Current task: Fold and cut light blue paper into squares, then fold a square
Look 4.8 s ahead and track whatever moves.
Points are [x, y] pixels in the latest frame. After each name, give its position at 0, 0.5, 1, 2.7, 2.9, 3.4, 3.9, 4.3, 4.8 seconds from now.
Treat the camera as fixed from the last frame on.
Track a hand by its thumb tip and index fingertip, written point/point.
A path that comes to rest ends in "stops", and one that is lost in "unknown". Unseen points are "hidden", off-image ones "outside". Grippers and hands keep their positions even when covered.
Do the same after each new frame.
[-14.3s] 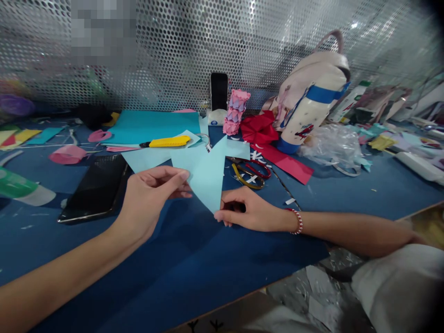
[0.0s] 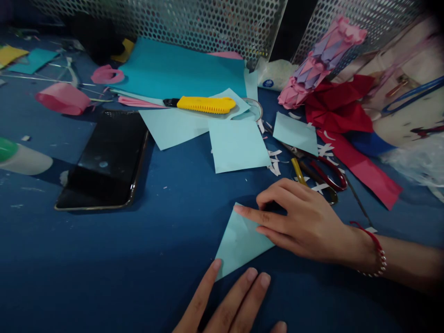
light blue paper square with diagonal fold: [241, 242] [240, 244] [249, 235] [247, 235] [252, 232] [278, 223] [282, 221] [252, 238] [240, 248]
right hand: [257, 220]/[237, 207] [257, 220]/[237, 207] [258, 222]/[236, 207] [262, 228]/[235, 207] [266, 222]/[241, 209] [266, 209]/[265, 213] [267, 209]/[262, 211] [263, 210]/[248, 209] [262, 210]/[254, 208]

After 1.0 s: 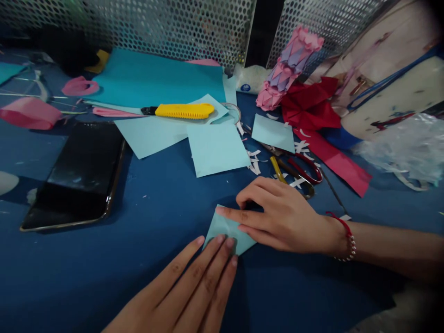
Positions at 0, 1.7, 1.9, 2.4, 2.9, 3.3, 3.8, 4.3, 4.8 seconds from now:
light blue paper square with diagonal fold: [231, 236] [230, 237] [235, 233] [258, 221] [262, 219] [234, 238] [225, 250] [238, 230] [252, 209]
left hand: [217, 326]/[237, 263] [204, 256]/[233, 242] [220, 259]/[244, 240] [268, 259]/[267, 231] [271, 264]/[299, 227] [219, 228]/[223, 227] [222, 215]/[211, 210] [252, 230]/[230, 214] [235, 258]/[219, 236]
right hand: [238, 223]/[218, 210] [242, 227]/[217, 209] [245, 222]/[224, 211] [244, 209]/[247, 213] [245, 209]/[244, 211] [242, 210]/[231, 210] [242, 211]/[235, 209] [255, 243]/[275, 226] [284, 239]/[304, 213]

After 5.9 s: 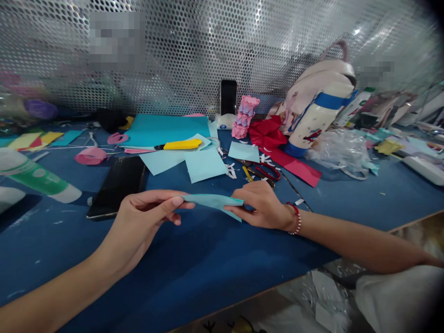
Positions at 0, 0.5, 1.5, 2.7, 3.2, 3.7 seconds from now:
light blue paper square with diagonal fold: [214, 203] [217, 198] [202, 190] [207, 208] [213, 205] [213, 203]
left hand: [190, 199]/[183, 197] [183, 190]/[180, 201] [205, 196]/[202, 217] [198, 197]/[191, 178] [217, 215]/[203, 171] [202, 201]/[204, 195]
right hand: [223, 209]/[236, 210] [219, 202]/[232, 204] [211, 218]/[218, 222] [221, 209]/[227, 210] [221, 222]/[236, 211] [234, 201]/[243, 195]

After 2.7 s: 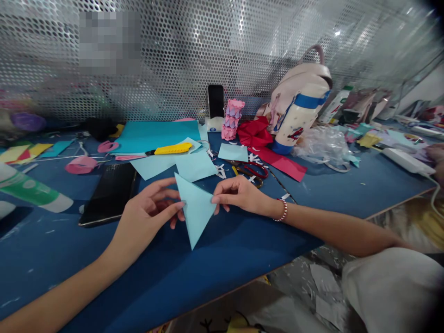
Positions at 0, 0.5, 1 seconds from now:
left hand: [186, 198]/[181, 181] [205, 213]/[192, 173] [192, 201]/[195, 196]
right hand: [207, 207]/[215, 208] [205, 218]/[223, 208] [222, 200]/[231, 193]

